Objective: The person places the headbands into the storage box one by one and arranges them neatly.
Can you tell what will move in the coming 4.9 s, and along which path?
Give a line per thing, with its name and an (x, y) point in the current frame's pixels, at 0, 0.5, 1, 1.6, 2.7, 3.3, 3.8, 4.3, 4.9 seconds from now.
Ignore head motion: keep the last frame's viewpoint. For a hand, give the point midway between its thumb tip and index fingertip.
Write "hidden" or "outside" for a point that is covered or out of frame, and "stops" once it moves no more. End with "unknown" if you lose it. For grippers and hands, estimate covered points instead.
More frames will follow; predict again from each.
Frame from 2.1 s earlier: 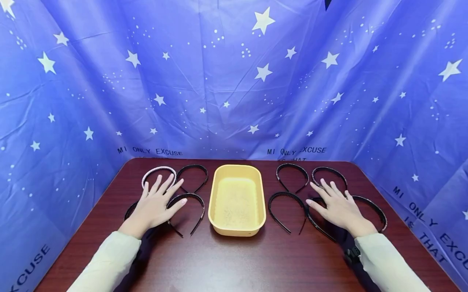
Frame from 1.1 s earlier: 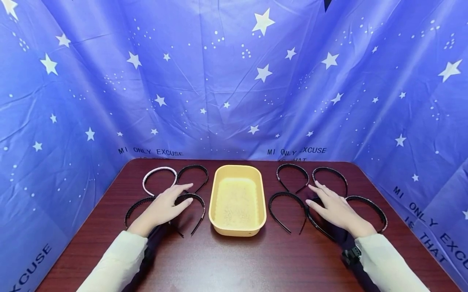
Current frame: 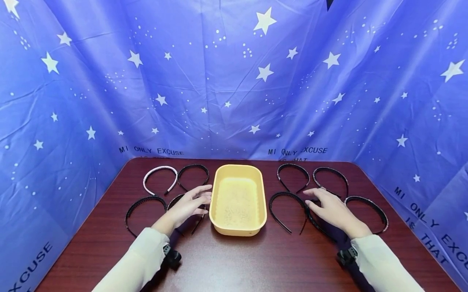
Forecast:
black toothed headband: (288, 211) (288, 211) (288, 210) (286, 210) (288, 201) (280, 190) (268, 187) (256, 183) (243, 183)
right hand: (309, 198) (305, 200) (303, 198) (301, 198) (303, 187) (295, 176) (284, 174) (271, 172) (257, 172)

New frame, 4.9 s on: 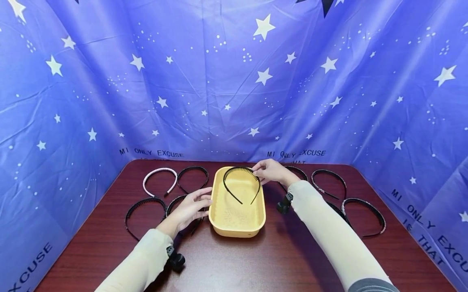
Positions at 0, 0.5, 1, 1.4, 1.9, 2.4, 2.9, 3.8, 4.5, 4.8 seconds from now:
black toothed headband: (242, 185) (236, 187) (234, 189) (234, 190) (234, 192) (236, 197) stops
right hand: (257, 173) (252, 177) (250, 178) (251, 180) (252, 182) (251, 182) (248, 180) (260, 174) (286, 179) (300, 181)

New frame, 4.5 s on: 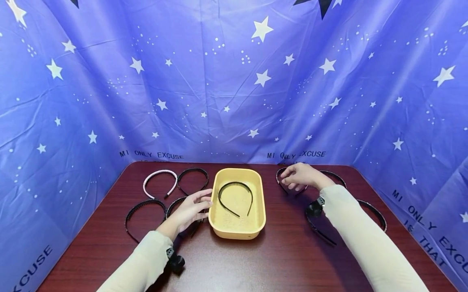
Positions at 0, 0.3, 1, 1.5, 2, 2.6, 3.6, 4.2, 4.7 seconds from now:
black toothed headband: (326, 221) (326, 221) (326, 221) (326, 221) (326, 221) (325, 221) (314, 213) (301, 203) (286, 195)
right hand: (286, 180) (300, 182) (322, 193) (337, 201) (341, 206) (339, 207) (327, 198) (313, 187) (298, 179)

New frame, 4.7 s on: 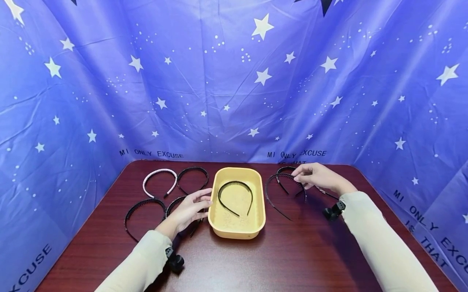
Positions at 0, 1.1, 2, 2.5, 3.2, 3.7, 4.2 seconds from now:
black toothed headband: (286, 195) (252, 191) (238, 193) (236, 193) (234, 194) stops
right hand: (298, 179) (264, 176) (250, 178) stops

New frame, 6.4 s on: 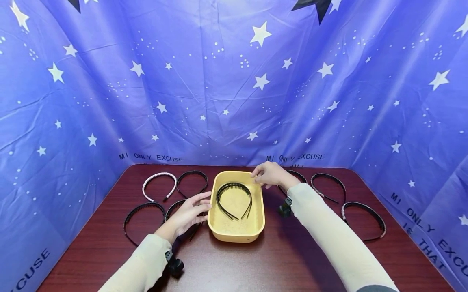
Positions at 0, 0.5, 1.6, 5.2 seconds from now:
right hand: (256, 180) (270, 181) (312, 180) (378, 209)

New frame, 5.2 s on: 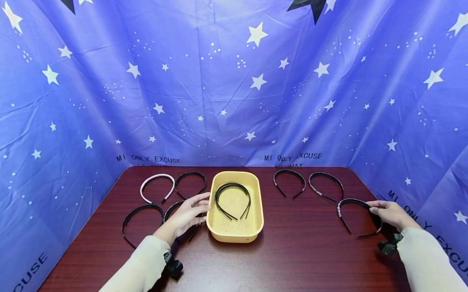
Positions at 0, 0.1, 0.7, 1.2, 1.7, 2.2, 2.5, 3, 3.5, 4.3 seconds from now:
black headband with pale decorations: (360, 217) (359, 217) (351, 211) (338, 207) (320, 202) (305, 200) (299, 198) (283, 195) (271, 193) (248, 195)
right hand: (375, 207) (375, 206) (365, 199) (350, 195) (332, 189) (317, 186) (309, 184) (294, 180) (281, 178) (257, 179)

